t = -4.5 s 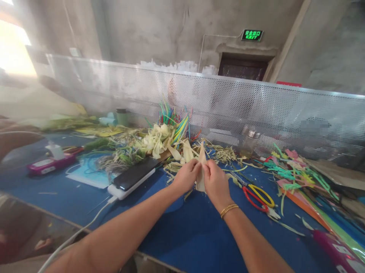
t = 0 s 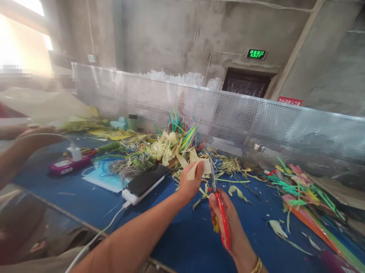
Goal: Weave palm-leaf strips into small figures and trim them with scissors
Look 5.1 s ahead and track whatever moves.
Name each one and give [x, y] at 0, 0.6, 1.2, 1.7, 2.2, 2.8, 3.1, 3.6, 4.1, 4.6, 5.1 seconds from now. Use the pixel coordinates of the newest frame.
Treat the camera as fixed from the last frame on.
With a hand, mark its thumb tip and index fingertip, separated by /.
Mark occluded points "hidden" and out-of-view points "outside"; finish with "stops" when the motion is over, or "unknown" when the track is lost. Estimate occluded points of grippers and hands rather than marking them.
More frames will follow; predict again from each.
red and yellow handled scissors: [217, 197] [229, 198] [272, 231] [279, 235] [279, 235] [279, 235] [279, 235] [279, 235] [274, 232] [306, 240] [230, 215]
pale palm-leaf strip: [197, 168] [194, 167] [203, 169] [208, 173] [209, 174] [214, 177] [217, 180] [217, 179] [213, 174] [210, 169] [210, 165]
left hand: [202, 164]/[204, 171] [200, 162]/[201, 172] [213, 170]/[211, 172] [219, 189]/[216, 186] [216, 178]/[211, 183] [210, 171]/[205, 178] [213, 175]/[208, 178] [214, 175]/[209, 175] [206, 170]/[205, 172] [203, 166]/[201, 170] [202, 162]/[201, 166]
right hand: [210, 194]/[209, 192] [222, 192]/[220, 190] [272, 232]/[275, 237] [211, 176]/[212, 178] [216, 175]/[217, 171] [219, 174]/[220, 174] [223, 172]/[223, 171] [225, 170]/[222, 170] [280, 244]/[279, 235] [300, 242]/[292, 225] [220, 215]/[219, 204]

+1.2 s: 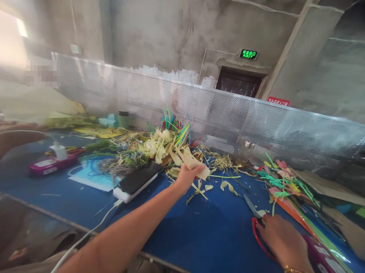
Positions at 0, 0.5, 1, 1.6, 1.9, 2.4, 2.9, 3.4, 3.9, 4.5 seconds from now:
red and yellow handled scissors: [258, 220] [264, 223] [264, 223] [264, 223] [264, 223] [264, 223] [261, 221] [286, 226] [220, 207] [214, 197]
pale palm-leaf strip: [196, 166] [201, 169] [202, 170] [206, 173] [209, 176] [209, 175] [205, 170] [203, 165] [202, 161] [202, 167]
left hand: [206, 167]/[204, 169] [211, 184]/[209, 182] [208, 174]/[204, 178] [203, 168]/[198, 175] [206, 171]/[201, 174] [206, 171]/[202, 171] [199, 166]/[198, 169] [196, 162]/[194, 167] [195, 159]/[193, 163] [200, 163]/[198, 168]
right hand: [259, 221]/[261, 225] [203, 172]/[205, 174] [209, 171]/[209, 167] [211, 170]/[212, 170] [215, 168]/[215, 167] [217, 166]/[214, 166] [265, 232]/[265, 224] [282, 228]/[276, 214] [212, 208]/[211, 198] [207, 193]/[206, 190]

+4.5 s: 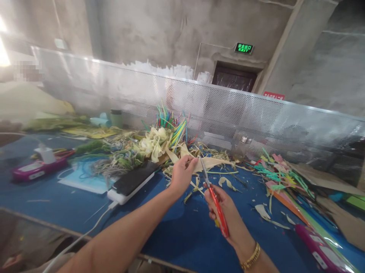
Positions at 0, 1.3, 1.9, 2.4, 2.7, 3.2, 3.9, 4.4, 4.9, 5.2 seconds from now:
red and yellow handled scissors: [212, 194] [265, 216] stops
pale palm-leaf strip: [199, 164] [196, 165] [203, 168] [206, 180] [207, 179] [213, 171] [209, 172] [208, 175] stops
left hand: [197, 160]/[196, 165] [200, 163]/[194, 161] [203, 166]/[199, 169] [208, 179]/[206, 173] [208, 176]/[203, 164] [208, 172]/[208, 167] [201, 175]/[206, 169] [208, 175]/[207, 170] [206, 170]/[206, 171] [207, 171]/[207, 171]
right hand: [205, 191]/[204, 187] [264, 220]/[268, 214] [202, 169]/[202, 172] [211, 178]/[210, 170] [211, 178]/[215, 168] [215, 177]/[210, 175] [213, 175]/[210, 173] [210, 175]/[214, 171] [214, 173]/[212, 174] [215, 173]/[213, 170]

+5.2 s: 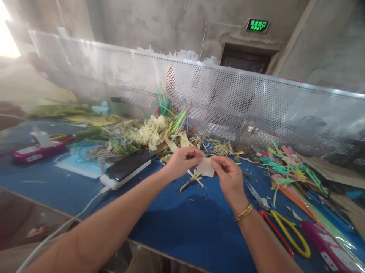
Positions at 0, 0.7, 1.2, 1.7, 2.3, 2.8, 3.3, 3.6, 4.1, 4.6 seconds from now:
left hand: [204, 160]/[205, 160] [205, 162]/[203, 152] [203, 162]/[203, 163] [205, 160]/[203, 159] [207, 163]/[204, 154] [206, 162]/[203, 160] [206, 161]/[204, 163] [204, 164]/[204, 160] [205, 163]/[204, 162] [206, 171]/[206, 168]
right hand: [213, 163]/[211, 160] [209, 165]/[211, 163] [211, 165]/[210, 166] [213, 164]/[212, 161] [211, 164]/[211, 161] [211, 164]/[211, 164] [213, 163]/[212, 162] [209, 165]/[210, 158] [211, 164]/[210, 164] [208, 170]/[204, 171]

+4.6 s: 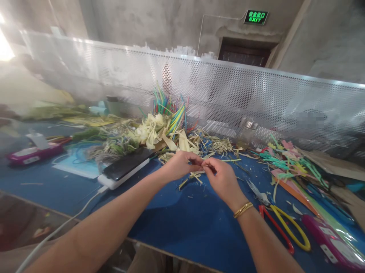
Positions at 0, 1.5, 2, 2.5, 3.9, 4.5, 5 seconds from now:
red and yellow handled scissors: [268, 208] hidden [236, 185] [202, 178] hidden hidden [207, 180]
pale palm-leaf strip: [202, 164] [192, 150] [192, 143] [187, 139] [192, 143] [195, 145] [196, 146]
left hand: [204, 168]/[204, 165] [195, 148]/[190, 150] [191, 143]/[186, 145] [187, 140]/[183, 142] [192, 144]/[186, 146] [196, 148]/[191, 149] [198, 150]/[193, 151]

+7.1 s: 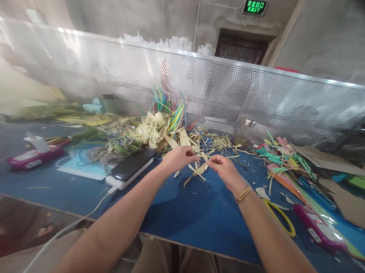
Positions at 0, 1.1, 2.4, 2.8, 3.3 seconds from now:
pale palm-leaf strip: [204, 158] [208, 162] [213, 160] [210, 161] [213, 163]
small woven palm-leaf figure: [196, 173] [202, 161] [204, 161] [204, 162] [208, 166]
left hand: [202, 161]/[196, 162] [207, 168]/[211, 166] [213, 166]/[209, 170] [214, 165]/[210, 169] [215, 163]/[209, 165]
right hand: [205, 163]/[208, 165] [211, 163]/[211, 165] [214, 166]/[214, 164] [213, 162]/[212, 164] [214, 163]/[214, 166]

